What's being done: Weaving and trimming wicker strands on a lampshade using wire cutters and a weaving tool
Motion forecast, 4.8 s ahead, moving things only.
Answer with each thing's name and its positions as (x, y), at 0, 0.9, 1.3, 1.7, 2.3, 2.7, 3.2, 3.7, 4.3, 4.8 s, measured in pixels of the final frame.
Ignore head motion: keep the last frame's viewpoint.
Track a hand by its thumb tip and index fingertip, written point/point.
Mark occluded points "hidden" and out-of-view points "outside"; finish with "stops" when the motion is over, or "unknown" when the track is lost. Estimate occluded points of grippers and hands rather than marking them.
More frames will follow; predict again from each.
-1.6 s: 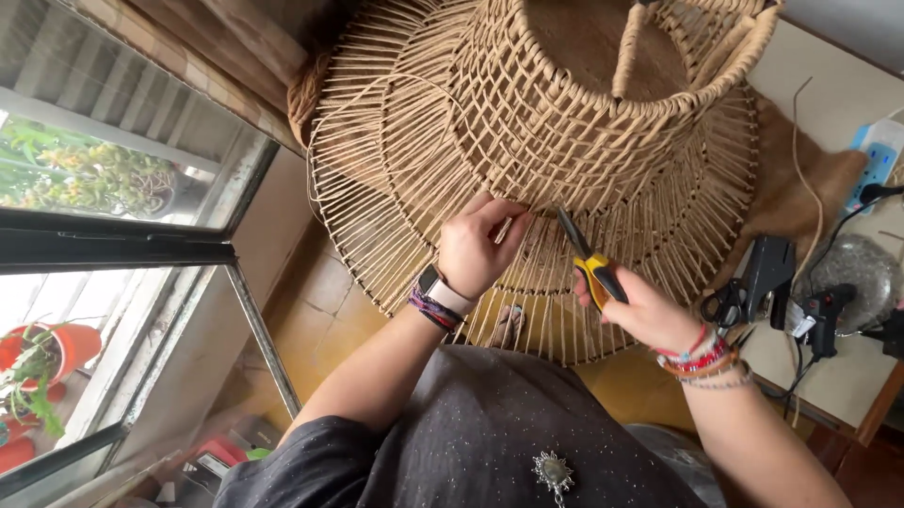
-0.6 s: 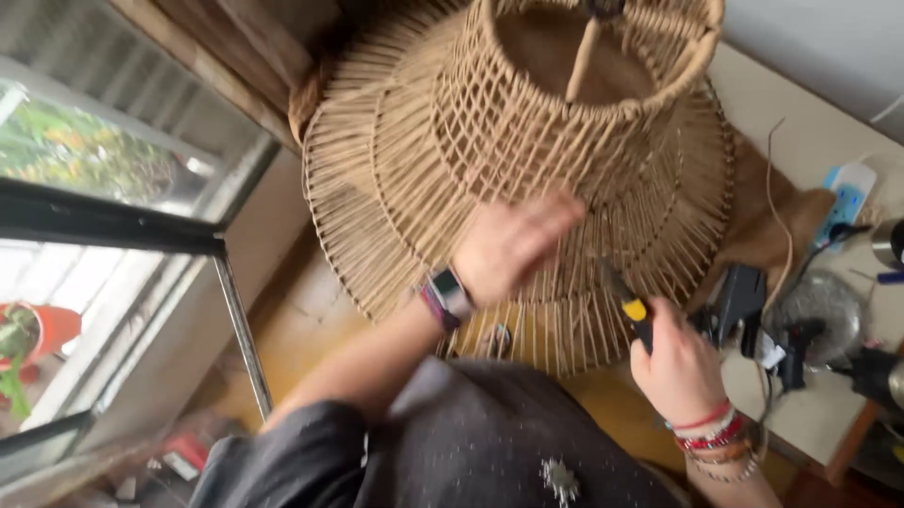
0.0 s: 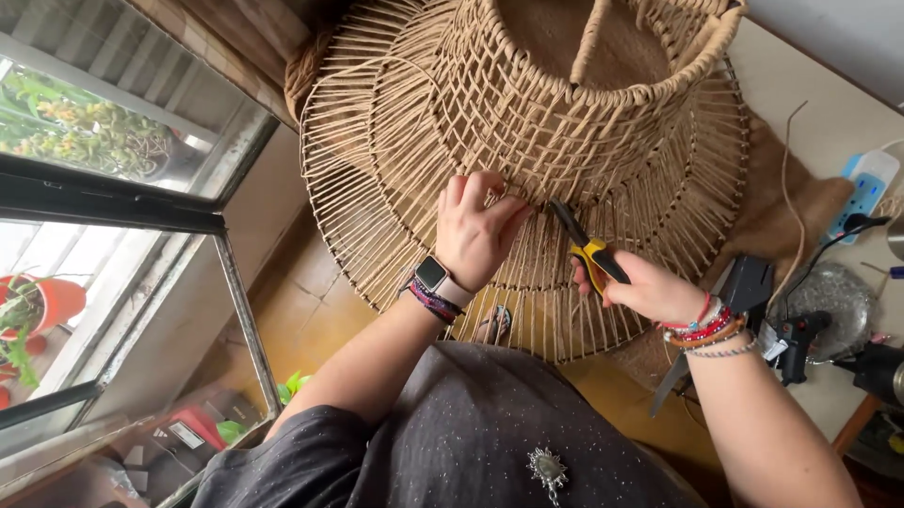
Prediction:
woven wicker lampshade: (534, 134) (532, 138) (504, 144) (501, 135) (491, 113) (498, 110) (506, 105) (494, 108) (504, 133) (516, 118)
yellow and black needle-nose pliers: (589, 250) (696, 306) (439, 159) (475, 111) (454, 95) (455, 101) (457, 90) (448, 90) (424, 205) (436, 197)
long wicker weaving strand: (388, 59) (620, 225) (580, 210) (617, 220) (562, 210) (563, 210) (593, 212) (630, 242) (560, 225) (633, 217)
left hand: (528, 207)/(515, 209) (574, 267)/(577, 214) (447, 165)/(465, 115) (466, 104)/(516, 53) (445, 98)/(508, 47) (456, 113)/(515, 62) (441, 96)/(509, 56) (429, 94)/(501, 52) (430, 194)/(452, 159) (428, 195)/(459, 170)
right hand: (612, 292)/(582, 286) (672, 332)/(676, 308) (578, 222)/(602, 205) (652, 244)/(653, 238) (580, 220)/(581, 210) (576, 218)/(585, 212) (617, 232)/(615, 230) (674, 267)/(671, 273) (572, 232)/(581, 231) (633, 271)/(641, 270)

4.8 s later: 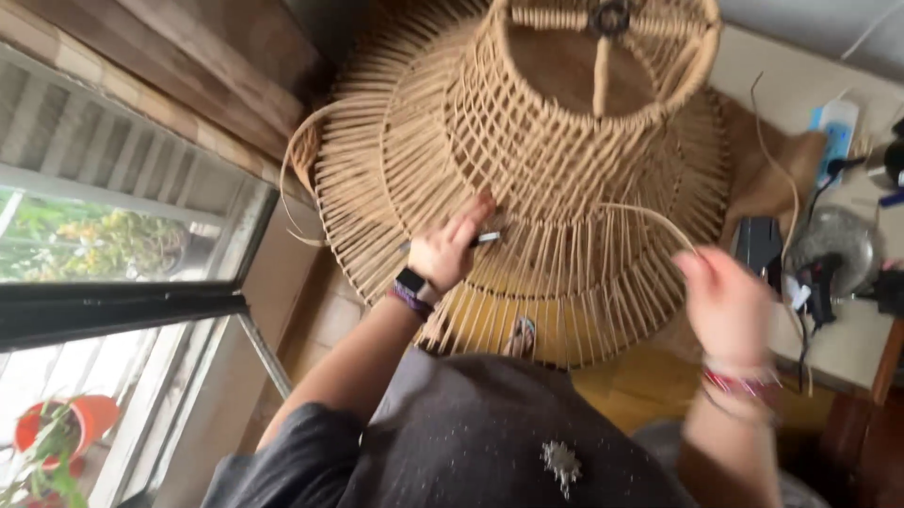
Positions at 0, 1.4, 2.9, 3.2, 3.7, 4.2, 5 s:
long wicker weaving strand: (657, 217) (607, 215) (586, 226) (677, 207) (595, 227) (591, 214) (592, 213)
right hand: (671, 265)/(677, 263) (624, 227)/(628, 228) (602, 225)/(608, 222) (678, 245)/(685, 247) (614, 232)/(621, 232) (599, 223)/(607, 221) (594, 218)/(603, 217)

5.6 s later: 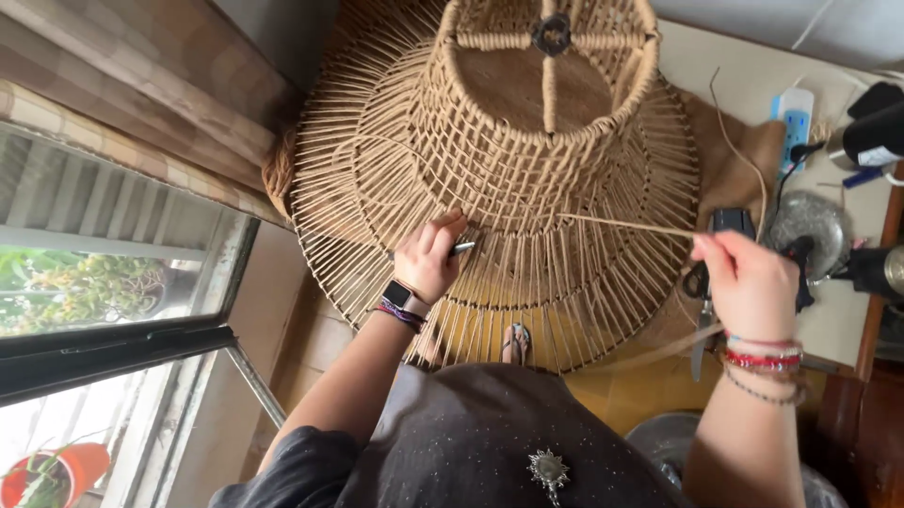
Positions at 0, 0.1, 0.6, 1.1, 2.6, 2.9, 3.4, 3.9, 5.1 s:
woven wicker lampshade: (506, 162) (503, 163) (505, 168) (501, 167) (496, 168) (493, 164) (488, 161) (482, 165) (495, 174)
yellow and black needle-nose pliers: (456, 250) (458, 247) (459, 252) (374, 228) (405, 248) (396, 226) (402, 211) (440, 277) (466, 299)
long wicker weaving strand: (636, 226) (609, 214) (581, 216) (571, 226) (587, 216) (564, 219) (567, 215) (579, 215) (572, 206)
left hand: (445, 243)/(464, 222) (444, 243)/(462, 222) (451, 239)/(465, 223) (390, 218)/(382, 183) (411, 242)/(435, 214) (402, 199)/(419, 153) (409, 190)/(426, 147) (447, 249)/(450, 208) (457, 282)/(441, 245)
right hand: (684, 235)/(683, 241) (644, 236)/(645, 236) (606, 221)/(611, 216) (584, 235)/(588, 229) (610, 223)/(611, 221) (570, 212)/(591, 234) (575, 210)/(602, 235) (590, 209)/(608, 231) (582, 197)/(599, 214)

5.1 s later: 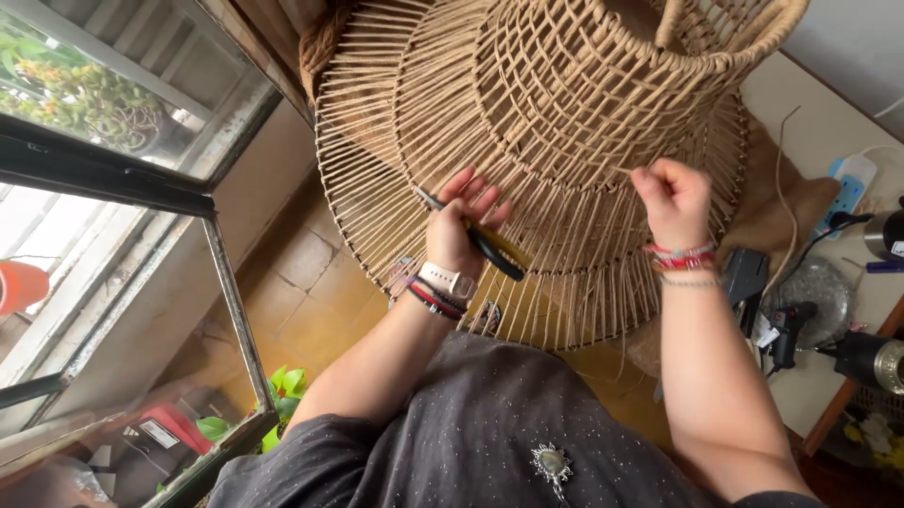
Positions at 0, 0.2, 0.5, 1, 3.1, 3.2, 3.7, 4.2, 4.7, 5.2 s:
woven wicker lampshade: (551, 120) (557, 112) (549, 114) (542, 74) (524, 101) stops
yellow and black needle-nose pliers: (476, 234) (464, 244) (470, 223) (428, 42) (278, 129) (328, 153) (365, 196) (386, 219) (360, 190) (349, 101)
long wicker weaving strand: (624, 172) (656, 179) (656, 179) (656, 179) (490, 225) (506, 192) (418, 203) (415, 214) (394, 207) (440, 154)
left hand: (475, 212)/(471, 171) (465, 218)/(463, 177) (476, 201)/(479, 160) (448, 35)/(473, 6) (274, 141)/(297, 116) (295, 162)/(308, 146) (326, 182)/(342, 172) (374, 204)/(399, 177) (370, 174)/(357, 176) (338, 96)/(352, 85)
right hand: (636, 169)/(645, 193) (685, 145)/(726, 117) (655, 104)/(690, 69) outside (582, 306)/(590, 308) (521, 285)/(529, 281) (476, 271)/(486, 264) (417, 219)/(427, 216) (407, 219)/(413, 221) (467, 226)/(475, 229)

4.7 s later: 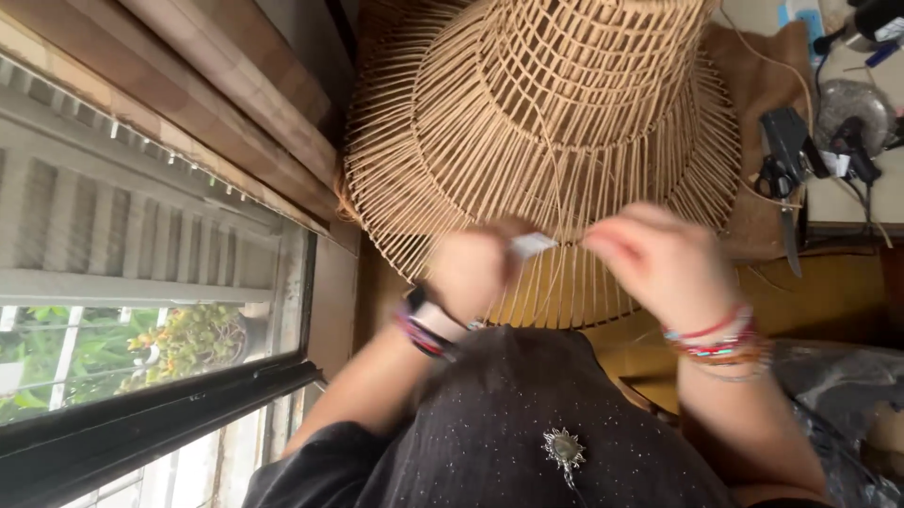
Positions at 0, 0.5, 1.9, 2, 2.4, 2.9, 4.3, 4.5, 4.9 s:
woven wicker lampshade: (548, 113) (548, 113) (548, 113) (548, 113) (548, 113) (548, 113) (570, 103) (576, 103) (588, 98)
yellow and black needle-nose pliers: (523, 246) (460, 192) (524, 243) (540, 249) (518, 237) (604, 195) (626, 181) (623, 174) (698, 175)
long wicker weaving strand: (568, 237) (569, 179) (573, 226) (575, 232) (557, 172) (552, 122) (585, 112) (595, 110) (637, 147)
left hand: (524, 229)/(511, 238) (449, 194)/(456, 179) (530, 246)/(541, 233) (546, 248)/(549, 246) (534, 182)/(552, 182) (522, 120)/(520, 121) (569, 136)/(561, 141) (580, 133)/(567, 139) (643, 140)/(630, 128)
right hand: (600, 234)/(601, 234) (650, 208)/(651, 209) (592, 230)/(589, 230) (585, 227)/(583, 229) (515, 295)/(519, 261) (607, 244)/(581, 222) (660, 219)/(622, 209) (659, 209)/(623, 204) (736, 195)/(714, 169)

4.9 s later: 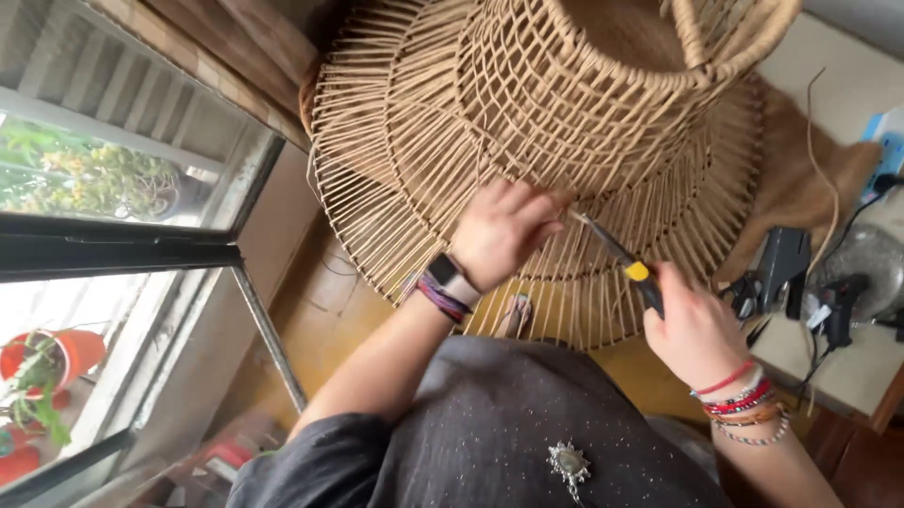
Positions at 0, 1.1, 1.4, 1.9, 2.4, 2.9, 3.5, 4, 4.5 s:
woven wicker lampshade: (551, 134) (570, 134) (573, 135) (585, 128) (597, 127) (603, 131) (586, 143) (561, 101) (531, 94)
yellow and black needle-nose pliers: (633, 268) (653, 257) (628, 237) (711, 260) (668, 221) (720, 249) (646, 121) (654, 60) (527, 24)
long wicker weaving strand: (572, 213) (593, 200) (573, 203) (633, 212) (622, 192) (660, 175) (645, 182) (624, 185) (523, 173)
left hand: (561, 215)/(558, 195) (586, 218)/(577, 216) (568, 211)/(556, 216) (610, 219)/(612, 208) (621, 205)/(610, 213) (651, 241)/(652, 237) (680, 125)/(667, 67) (676, 80)/(646, 56) (552, 70)/(551, 32)
right hand: (653, 308)/(651, 271) (673, 296)/(652, 273) (665, 281)/(624, 271) (741, 297)/(731, 256) (698, 268)/(662, 256) (723, 286)/(735, 239) (648, 177)/(676, 191) (618, 185)/(626, 207) (515, 179)/(521, 199)

